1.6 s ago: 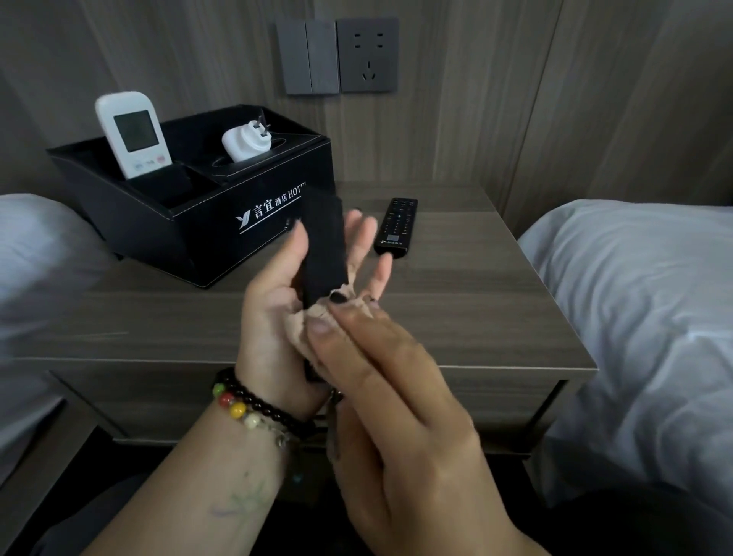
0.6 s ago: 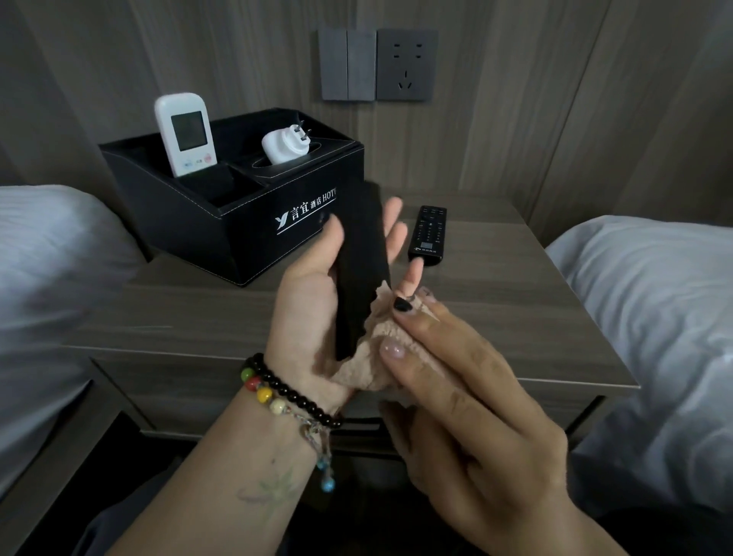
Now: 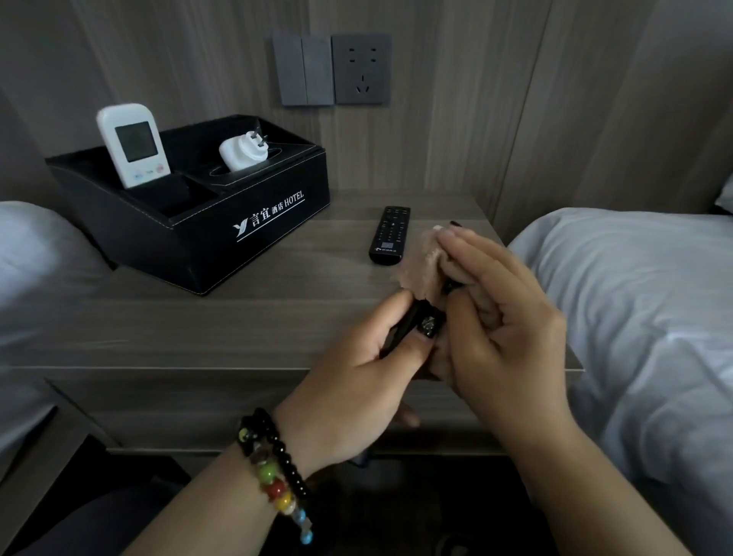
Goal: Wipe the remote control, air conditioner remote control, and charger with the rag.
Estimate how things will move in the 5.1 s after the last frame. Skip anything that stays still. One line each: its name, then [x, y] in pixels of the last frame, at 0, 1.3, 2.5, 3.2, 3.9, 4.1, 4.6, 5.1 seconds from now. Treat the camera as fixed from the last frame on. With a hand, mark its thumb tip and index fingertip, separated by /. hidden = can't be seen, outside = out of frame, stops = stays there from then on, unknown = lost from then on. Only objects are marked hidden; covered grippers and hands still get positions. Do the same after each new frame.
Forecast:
slim black remote control: [410, 321] [349, 214] [373, 215] [374, 229] stops
black remote with many buttons: [391, 234] [391, 234] [405, 220] stops
white air conditioner remote: [135, 149] [135, 149] [135, 149] [135, 149] [108, 62] [178, 132] [315, 302] [314, 268]
beige rag: [441, 287] [460, 323] [461, 324] [459, 324] [461, 328] [459, 320] [422, 344] [308, 337]
left hand: [445, 327]/[462, 287] [367, 209]/[352, 206] [411, 245]/[408, 211] [170, 152]/[74, 82] [66, 17]/[64, 31] [86, 32]/[128, 50] [316, 219]/[338, 242] [305, 206]/[361, 212]
right hand: [463, 290]/[443, 239] [471, 299]/[449, 253] [466, 298]/[445, 255] [464, 295]/[444, 258] [468, 296]/[448, 257] [472, 290]/[455, 246] [430, 323]/[422, 272] [329, 345]/[304, 291]

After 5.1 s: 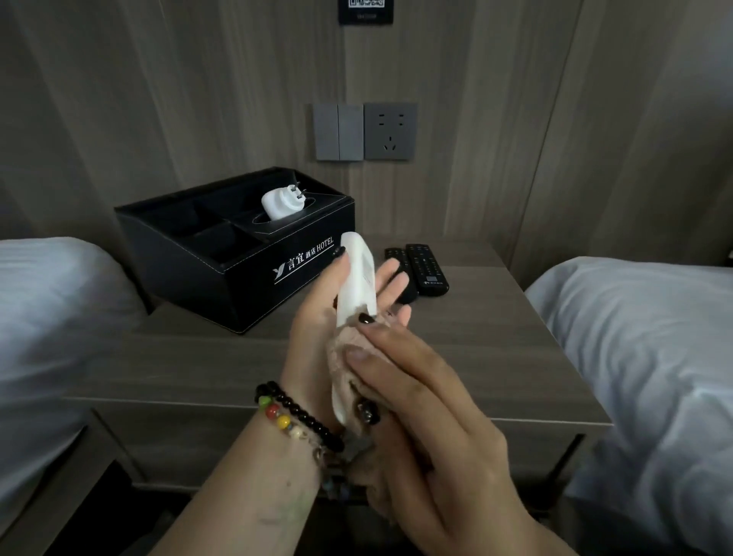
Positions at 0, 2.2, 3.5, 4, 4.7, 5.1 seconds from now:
white air conditioner remote: [355, 315] [273, 315] [337, 281] [373, 309] [434, 355] [348, 279]
beige rag: [361, 384] [333, 422] hidden [456, 326] [488, 329] [374, 366]
left hand: [349, 259]/[400, 267] [251, 261]/[229, 237] [318, 279]/[375, 293] unknown
right hand: [379, 392]/[358, 342] [348, 376]/[316, 343] unknown

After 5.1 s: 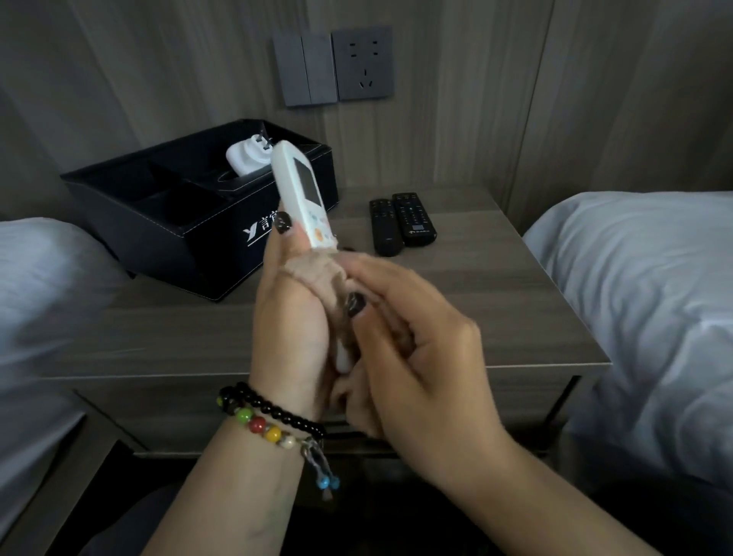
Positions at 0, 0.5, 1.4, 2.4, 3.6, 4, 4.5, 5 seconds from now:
slim black remote control: [385, 226] [385, 226] [385, 226] [385, 226] [385, 226] [385, 226] [390, 226] [415, 210]
black remote with many buttons: [413, 219] [413, 219] [413, 219] [413, 219] [413, 219] [413, 219] [413, 219] [440, 204]
white air conditioner remote: [314, 229] [394, 245] [405, 265] [304, 271] [348, 219] [340, 237] [347, 216] [383, 202]
beige rag: [344, 321] [445, 221] [461, 243] [362, 353] [537, 294] [511, 304] [503, 302] [501, 297]
left hand: [311, 215]/[329, 225] [399, 273]/[396, 208] [405, 282]/[403, 238] [309, 220]/[314, 239] [377, 207]/[355, 209] [360, 229]/[332, 228] [422, 252]/[393, 201] [443, 230]/[440, 197]
right hand: [366, 310]/[338, 260] [490, 203]/[467, 153] [479, 215]/[455, 184] [371, 313]/[352, 278] [536, 252]/[514, 234] [516, 258]/[494, 243] [510, 253]/[491, 237] [508, 251]/[490, 233]

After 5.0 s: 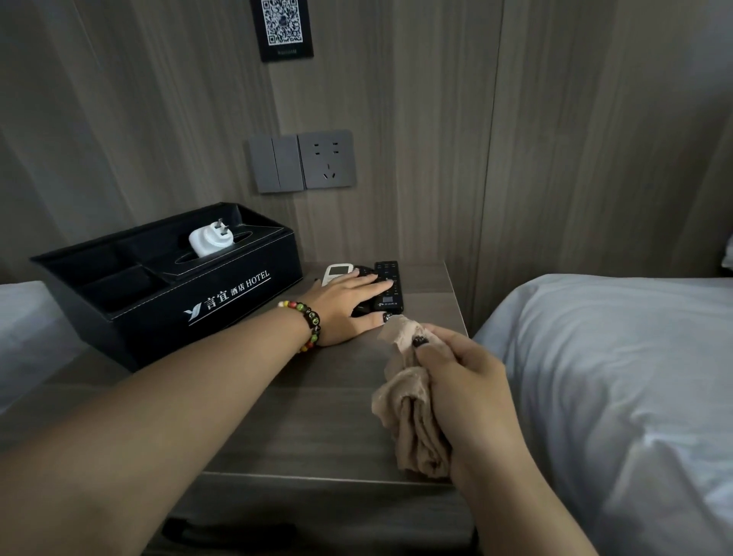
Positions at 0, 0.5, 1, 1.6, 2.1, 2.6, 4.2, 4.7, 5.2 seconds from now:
white plug-in charger: [211, 238] [211, 238] [218, 231] [199, 230] [211, 320] [255, 357] [258, 343] [273, 346] [302, 339]
beige rag: [410, 399] [389, 403] [360, 403] [357, 405] [364, 404] [312, 394] [323, 456] [326, 424] [349, 399]
left hand: [386, 314]/[391, 278] [338, 278]/[349, 228] [239, 245]/[223, 245] [202, 248]/[197, 217] [190, 314]/[227, 298] [287, 392]/[280, 340] [293, 368]/[271, 296] [290, 388]/[297, 341] [286, 391]/[296, 326]
right hand: [420, 349]/[401, 330] [398, 350]/[381, 331] [372, 363]/[347, 336] [366, 358]/[344, 337] [372, 356]/[352, 333] [336, 381]/[323, 340] [324, 378]/[306, 372] [341, 378]/[327, 346] [364, 376]/[361, 328]

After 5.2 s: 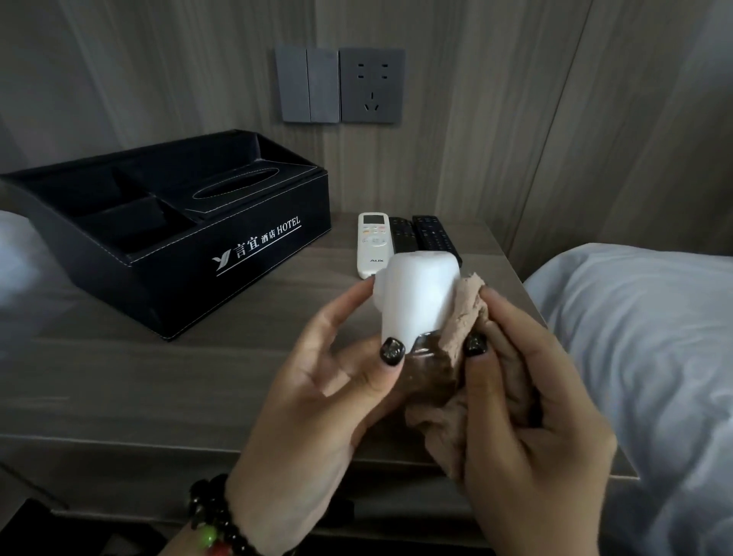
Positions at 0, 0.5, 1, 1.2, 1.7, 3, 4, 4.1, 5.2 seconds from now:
white plug-in charger: [415, 304] [381, 283] [397, 308] [374, 302] [394, 377] [362, 307] [333, 317] [342, 276] [343, 218]
beige rag: [464, 378] [420, 386] [447, 377] [417, 357] [498, 418] [449, 445] [520, 396] [522, 403] [502, 410]
left hand: [413, 371]/[385, 286] [416, 344]/[383, 295] [442, 378]/[392, 294] [413, 371]/[368, 289] [386, 423]/[386, 333] [403, 401]/[332, 292] [390, 368]/[334, 282] [384, 322]/[341, 247] [348, 210]/[286, 177]
right hand: [477, 351]/[482, 294] [432, 373]/[424, 325] [478, 369]/[472, 307] [464, 353]/[441, 301] [465, 347]/[450, 306] [411, 367]/[393, 365] [524, 342]/[498, 317] [527, 344]/[502, 321] [501, 348]/[490, 323]

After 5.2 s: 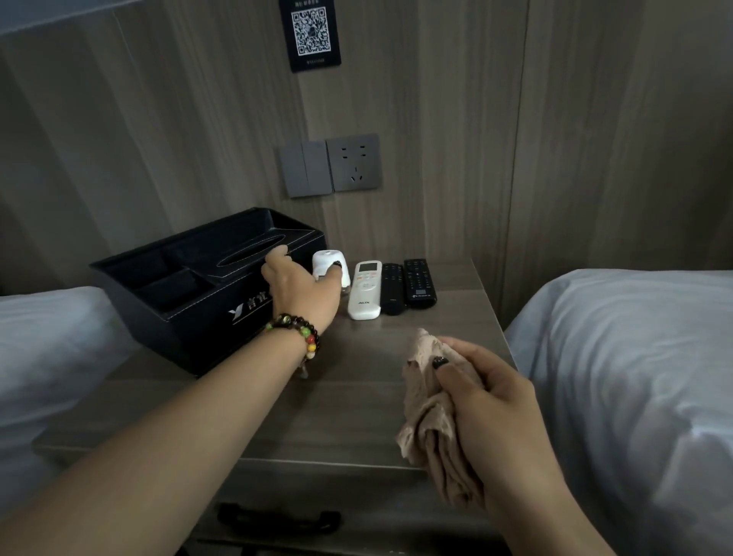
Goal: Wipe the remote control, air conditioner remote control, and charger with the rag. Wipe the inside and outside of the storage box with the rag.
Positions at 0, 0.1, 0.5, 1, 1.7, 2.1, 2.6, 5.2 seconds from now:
black leather storage box: [208, 289] [208, 289] [211, 288] [93, 366] [202, 427] [207, 385] [182, 387] [267, 389]
beige rag: [439, 418] [434, 417] [415, 423] [411, 427] [456, 341] [427, 251] [173, 321] [159, 421]
left hand: [333, 264]/[285, 244] [300, 270]/[258, 227] [214, 309]/[196, 293] [139, 416]/[104, 413] [89, 379]/[62, 399] outside/[20, 388] outside/[18, 383] [18, 312]/[39, 394]
right hand: [440, 367]/[424, 346] [439, 364]/[421, 348] [421, 373]/[399, 350] [414, 374]/[394, 352] [482, 310]/[459, 256] [443, 235]/[428, 194] [198, 319]/[164, 291] [236, 395]/[171, 346]

